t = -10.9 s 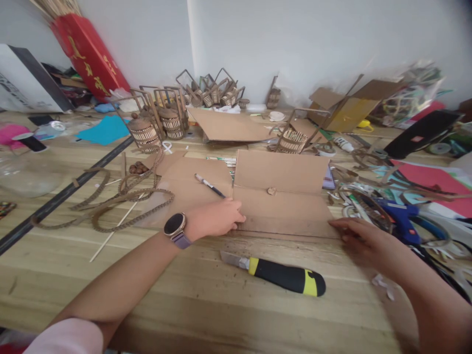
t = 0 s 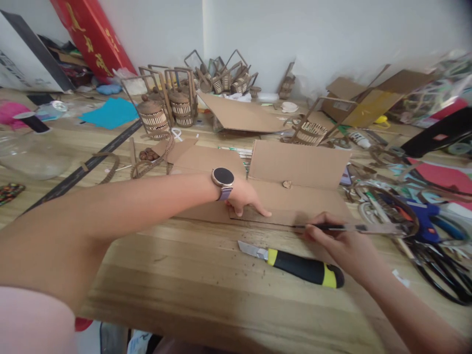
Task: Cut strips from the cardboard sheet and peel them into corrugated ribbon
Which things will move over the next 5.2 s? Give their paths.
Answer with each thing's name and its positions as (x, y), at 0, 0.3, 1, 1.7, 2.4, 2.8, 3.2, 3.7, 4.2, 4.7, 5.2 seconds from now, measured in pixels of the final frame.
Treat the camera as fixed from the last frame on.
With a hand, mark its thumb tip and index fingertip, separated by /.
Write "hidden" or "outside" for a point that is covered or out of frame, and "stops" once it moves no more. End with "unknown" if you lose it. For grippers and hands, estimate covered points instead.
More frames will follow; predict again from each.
black and clear pen: (353, 228) (404, 234) (323, 227) (322, 227) (264, 225) (247, 221) (288, 228) (297, 232) stops
narrow cardboard strip: (286, 219) (287, 218) (272, 201) (281, 199) (228, 211) (221, 210) (232, 212) (235, 214) (231, 215) (230, 215) (228, 216)
left hand: (237, 213)/(268, 217) (237, 213)/(267, 216) (197, 191)/(197, 193) (173, 203)/(172, 204) (167, 204)/(174, 200) (169, 203)/(172, 194) (181, 214)/(188, 199) (183, 218)/(188, 204) (176, 219)/(182, 207) stops
right hand: (307, 224)/(310, 233) (350, 226)/(350, 231) (307, 211)/(297, 211) (320, 219)/(302, 208) (265, 211)/(251, 214) (237, 212)/(232, 213) (275, 221)/(271, 213) (280, 223)/(276, 219) (279, 223)/(274, 221) stops

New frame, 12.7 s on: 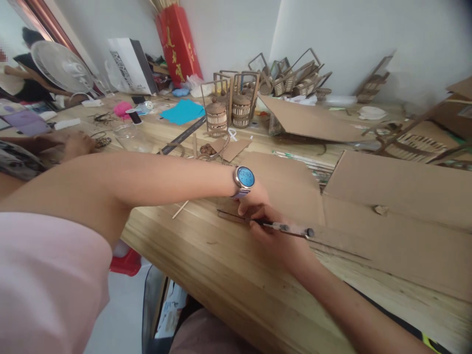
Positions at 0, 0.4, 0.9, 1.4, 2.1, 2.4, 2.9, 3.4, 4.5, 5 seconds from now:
black and clear pen: (277, 226) (390, 255) (310, 225) (304, 225) (366, 208) (311, 188) stops
black and yellow utility knife: (391, 317) (391, 317) (391, 317) (391, 317) (391, 317) (391, 317) (374, 296) (404, 303) (408, 284) (419, 255)
narrow cardboard strip: (291, 226) (283, 228) (273, 223) (264, 219) (293, 230) (288, 226) (255, 179) stops
large creased cardboard sheet: (347, 208) (347, 208) (347, 208) (347, 208) (347, 208) (347, 208) (347, 208) (333, 206) (318, 200) (322, 199)
left hand: (238, 208)/(260, 219) (238, 209)/(282, 223) unknown
right hand: (256, 223)/(254, 224) (328, 242)/(334, 254) (273, 223)/(272, 229) (269, 222)/(272, 230) (361, 217)/(366, 225) (348, 237)/(344, 232) (352, 289)/(340, 276) (365, 252)/(345, 259) (348, 246)/(336, 257) (304, 229)/(305, 235)

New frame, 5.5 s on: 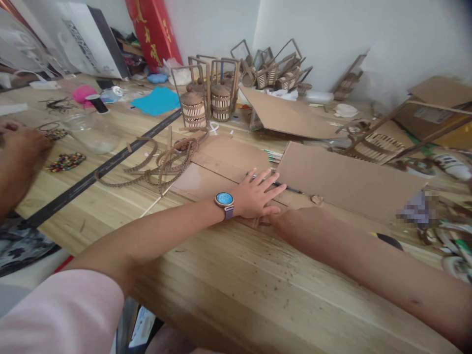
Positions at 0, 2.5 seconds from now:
left hand: (280, 211)/(285, 186) (279, 216)/(290, 206)

